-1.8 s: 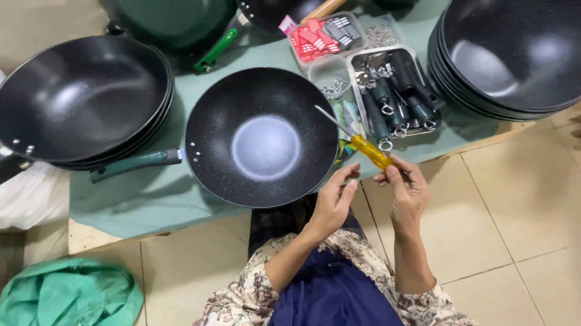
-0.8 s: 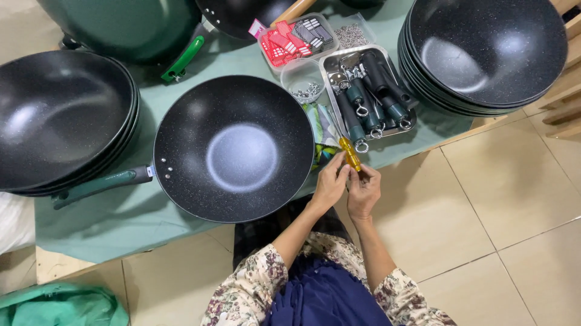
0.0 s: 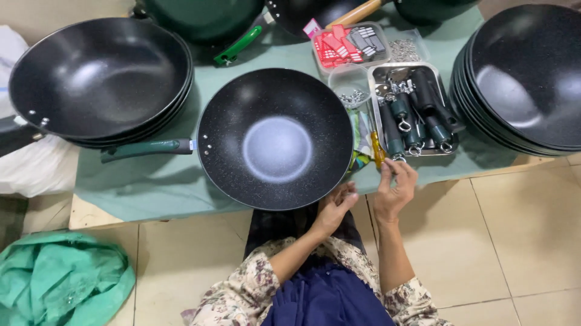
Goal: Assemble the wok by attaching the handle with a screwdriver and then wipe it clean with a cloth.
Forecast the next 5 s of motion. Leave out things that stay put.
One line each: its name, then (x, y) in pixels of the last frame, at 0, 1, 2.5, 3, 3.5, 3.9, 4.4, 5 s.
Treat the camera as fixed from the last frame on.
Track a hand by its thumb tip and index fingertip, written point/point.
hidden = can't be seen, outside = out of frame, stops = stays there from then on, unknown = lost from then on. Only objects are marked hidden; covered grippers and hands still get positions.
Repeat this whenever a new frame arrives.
black wok with dark green handle: (275, 139) (280, 141) (274, 144) (265, 118) (261, 107) (258, 107) (263, 106) (257, 107)
left hand: (358, 195)/(355, 181) (325, 215)/(318, 207) (243, 200)/(218, 187) (218, 158)/(202, 150) (196, 124)/(193, 121) (188, 117)/(186, 116) (282, 88)/(291, 80) (355, 62)/(358, 49)
right hand: (386, 162)/(387, 159) (343, 164)/(340, 162) (328, 174)/(327, 174) (283, 179)/(292, 169) (272, 186)/(270, 179) (285, 186)/(284, 167) (373, 128)/(365, 120) (370, 49)/(375, 47)

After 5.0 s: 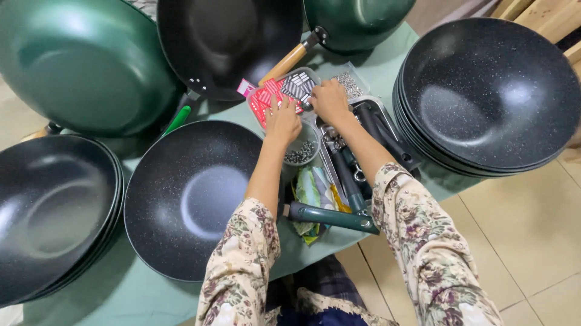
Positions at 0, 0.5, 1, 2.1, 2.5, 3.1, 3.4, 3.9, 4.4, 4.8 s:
black and white striped tag: hidden (296, 92) (302, 91) (306, 124) (304, 197) (303, 308) (305, 314) outside (313, 289) (334, 274)
small metal ball chain: hidden hidden hidden (330, 81) (344, 162) (306, 307) (302, 318) (302, 318) (312, 275) (333, 263)
left hand: (296, 117)/(296, 103) (296, 106)/(291, 101) (292, 87)/(294, 89) (293, 114)/(298, 115) (296, 187)/(296, 175) (296, 286)/(304, 272) (298, 294)/(305, 280) (298, 314)/(299, 298) (310, 285)/(310, 279) (333, 268)/(330, 264)
right hand: (309, 98)/(314, 95) (306, 92)/(310, 92) (338, 92)/(338, 92) (336, 70)/(337, 69) (351, 161)/(350, 155) (311, 308)/(311, 301) (305, 321)/(306, 316) outside/(306, 324) (316, 288)/(312, 258) (339, 269)/(335, 253)

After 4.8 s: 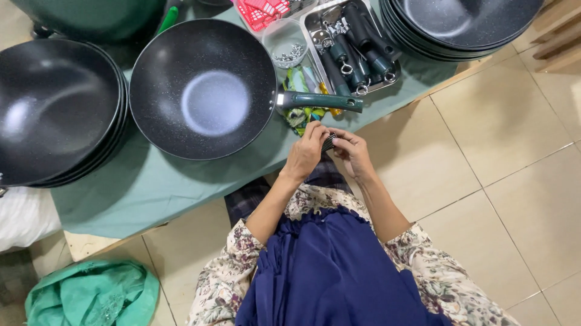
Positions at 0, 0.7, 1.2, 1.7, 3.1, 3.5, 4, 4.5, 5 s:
black and white striped tag: (329, 142) (326, 134) hidden hidden (340, 130) (344, 131) stops
small metal ball chain: (328, 133) (340, 130) (347, 121) (348, 118) (351, 119) (352, 120) stops
left hand: (328, 131)/(325, 130) (328, 130)/(329, 130) (335, 121)/(334, 122) (329, 123)/(328, 124) (336, 125)/(335, 125) (336, 128)/(335, 129) stops
right hand: (333, 141)/(329, 130) (349, 135)/(350, 121) (359, 119)/(360, 112) (353, 124)/(356, 114) (354, 125)/(358, 117) (365, 123)/(364, 116) (365, 115)/(362, 111) (352, 119)/(384, 96) (348, 122)/(375, 100)

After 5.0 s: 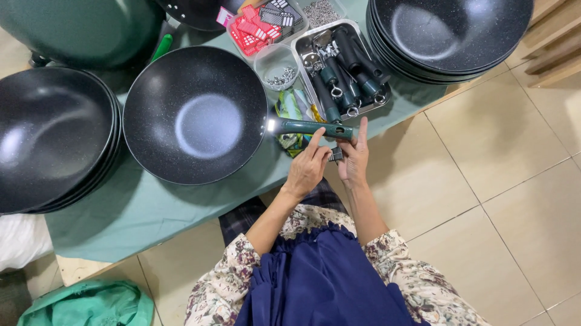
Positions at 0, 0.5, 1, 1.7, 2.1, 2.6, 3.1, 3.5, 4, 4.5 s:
left hand: (329, 153)/(327, 152) (338, 152)/(335, 151) (347, 154)/(345, 152) (342, 157)/(345, 156) (342, 158)/(344, 155) (340, 156)/(342, 153) (328, 148)/(329, 146) (335, 138)/(331, 138) (336, 134)/(334, 138) (338, 139)/(341, 138)
right hand: (338, 141)/(365, 120) (348, 150)/(346, 127) (349, 147)/(346, 128) (348, 142)/(356, 129) (337, 140)/(340, 130) (335, 137)/(338, 133) (336, 138)/(336, 135) (338, 139)/(339, 137) (338, 135)/(341, 131) (345, 135)/(347, 135)

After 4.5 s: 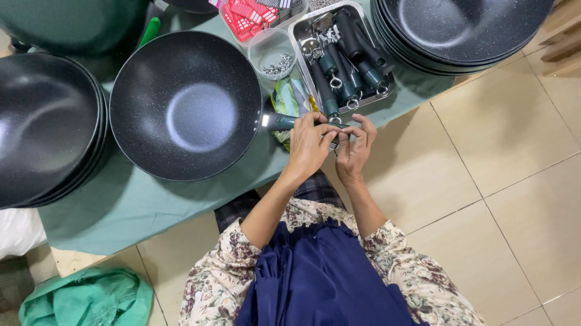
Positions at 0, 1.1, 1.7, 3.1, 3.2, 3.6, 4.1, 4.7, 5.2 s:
left hand: (335, 135)/(338, 133) (336, 134)/(332, 136) (337, 135)/(332, 136) (335, 133)/(332, 134) (335, 133)/(332, 135) (335, 136)/(331, 137) (334, 136)/(331, 138) (335, 134)/(331, 135) (301, 132)/(302, 125)
right hand: (342, 131)/(344, 131) (341, 134)/(345, 129) (345, 131)/(342, 130) (338, 133)/(339, 131) (338, 133)/(340, 131) (341, 134)/(343, 130) (337, 133)/(340, 132) (340, 135)/(341, 134) (330, 162)/(326, 159)

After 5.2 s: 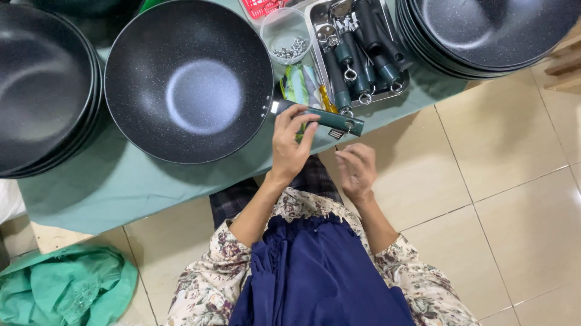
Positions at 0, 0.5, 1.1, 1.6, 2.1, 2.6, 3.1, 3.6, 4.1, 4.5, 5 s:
green patterned wiping cloth: (301, 89) (296, 87) (307, 142) (309, 140) (334, 164) (348, 105) (302, 106) (298, 128) (324, 134) (312, 132) (290, 121)
left hand: (315, 123)/(317, 115) (272, 156)/(278, 150) (279, 145)/(278, 134) (288, 120)/(292, 111) (308, 102)/(308, 98) (301, 91)/(304, 77) (296, 119)/(297, 108) (288, 132)/(290, 114) stops
right hand: (340, 156)/(337, 152) (276, 115)/(281, 90) (318, 159)/(313, 152) (314, 139)/(314, 129) (354, 159)/(344, 147) (328, 127)/(335, 110) (276, 119)/(268, 107) (280, 122)/(273, 99) (316, 135)/(299, 102) (296, 134)/(291, 100) (280, 125)/(276, 95)

